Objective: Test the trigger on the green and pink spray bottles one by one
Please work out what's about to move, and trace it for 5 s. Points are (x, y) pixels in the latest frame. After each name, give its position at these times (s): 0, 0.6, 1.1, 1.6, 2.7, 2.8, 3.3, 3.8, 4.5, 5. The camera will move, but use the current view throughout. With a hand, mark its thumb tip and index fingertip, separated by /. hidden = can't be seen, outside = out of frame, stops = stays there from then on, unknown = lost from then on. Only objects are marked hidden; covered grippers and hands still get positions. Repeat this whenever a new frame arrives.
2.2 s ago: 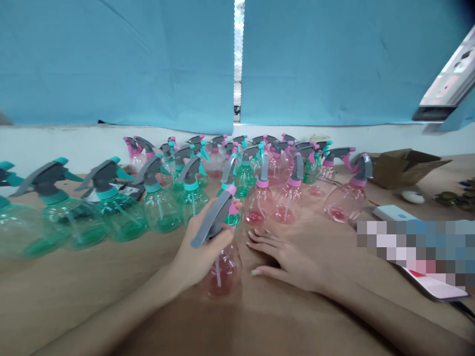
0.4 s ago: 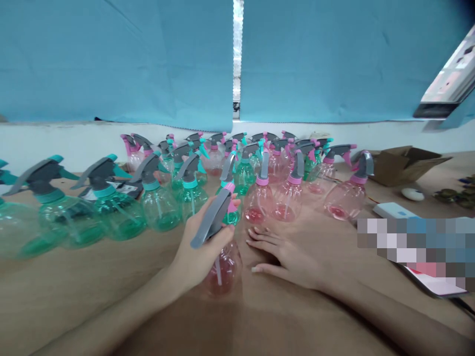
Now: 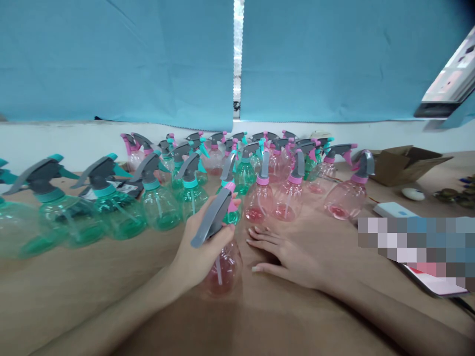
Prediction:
left hand: (230, 227)/(234, 211) (228, 226)/(232, 216) (226, 227)/(230, 218) (227, 226)/(230, 215) (227, 223)/(232, 212) (227, 223)/(232, 213) (226, 225)/(227, 222) unknown

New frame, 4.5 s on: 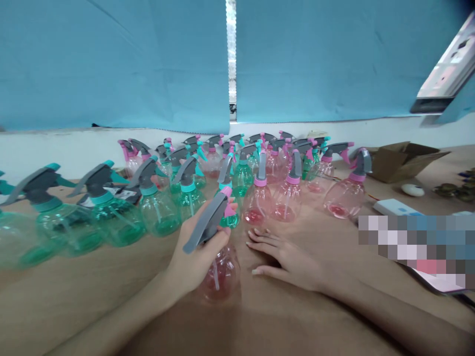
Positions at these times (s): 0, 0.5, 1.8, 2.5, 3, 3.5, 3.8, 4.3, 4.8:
pink spray bottle with grey head: (217, 257) (217, 257) (216, 257) (220, 256) (248, 256) (331, 230) (330, 204) (317, 188) (314, 183)
left hand: (227, 228)/(232, 210) (226, 228)/(229, 218) (226, 226)/(229, 219) (230, 226)/(233, 215) (264, 226)/(260, 200) (369, 227)/(341, 187) (328, 246)/(320, 217) (306, 238)/(303, 225) (309, 233)/(307, 222)

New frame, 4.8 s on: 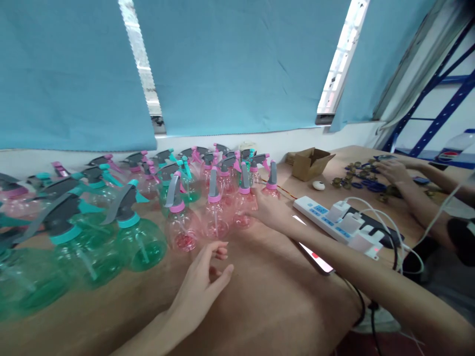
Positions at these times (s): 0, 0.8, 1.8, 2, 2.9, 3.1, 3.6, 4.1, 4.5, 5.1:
pink spray bottle with grey head: (271, 188) (269, 195) (214, 291) (162, 316) outside outside outside outside outside outside
left hand: (228, 263)/(228, 249) (255, 261)/(255, 248) (220, 276)/(212, 233) (175, 285)/(173, 249) (79, 307)/(95, 280) (68, 316)/(81, 305) (75, 317)/(92, 302) (85, 313)/(92, 301) (83, 309)/(98, 296) (82, 314)/(99, 292)
right hand: (244, 210)/(249, 193) (265, 209)/(268, 187) (198, 341)/(209, 269) outside/(167, 283) (161, 355)/(158, 292) (166, 351)/(162, 290) (171, 346)/(163, 292) (173, 331)/(172, 282) stops

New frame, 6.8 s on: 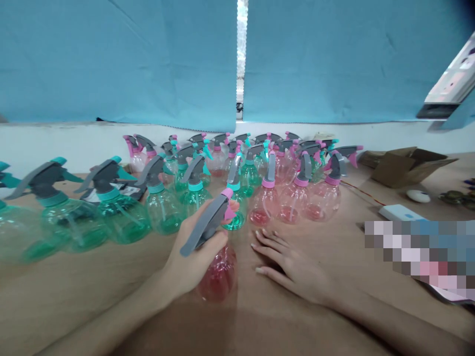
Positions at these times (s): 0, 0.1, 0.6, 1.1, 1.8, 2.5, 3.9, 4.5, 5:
left hand: (225, 230)/(229, 223) (226, 231)/(234, 211) (228, 231)/(237, 205) (228, 229)/(236, 202) (226, 229)/(238, 208) (222, 228)/(227, 225) (225, 225)/(230, 211) (224, 224)/(230, 206) (220, 228)/(226, 229)

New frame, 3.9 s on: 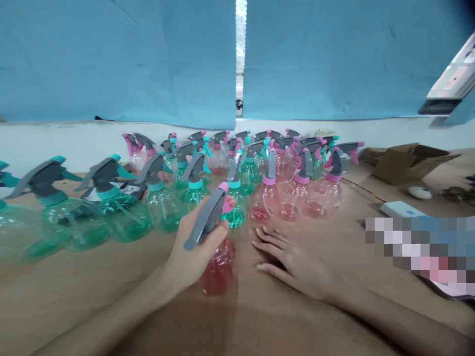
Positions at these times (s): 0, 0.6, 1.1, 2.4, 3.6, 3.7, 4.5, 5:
pink spray bottle with grey head: (216, 252) (216, 252) (214, 255) (215, 254) (217, 253) (217, 253) (234, 258) (300, 254)
left hand: (225, 222)/(230, 208) (224, 222)/(231, 204) (221, 226)/(226, 226) (225, 224)/(226, 222) unknown
right hand: (263, 271)/(252, 242) (263, 271)/(252, 241) (263, 270)/(252, 241) (263, 271)/(252, 241) (262, 270)/(252, 241) (262, 270)/(253, 241) (262, 271)/(252, 242) (322, 303)/(301, 233)

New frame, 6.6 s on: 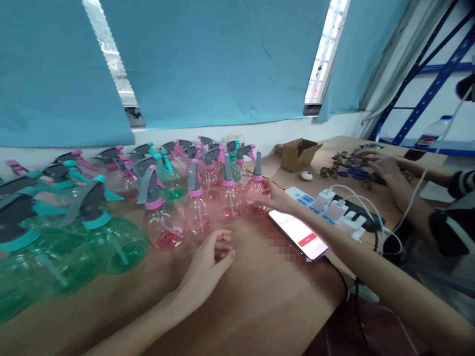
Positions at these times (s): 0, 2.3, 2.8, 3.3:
pink spray bottle with grey head: (258, 190) hidden (245, 211) (245, 211)

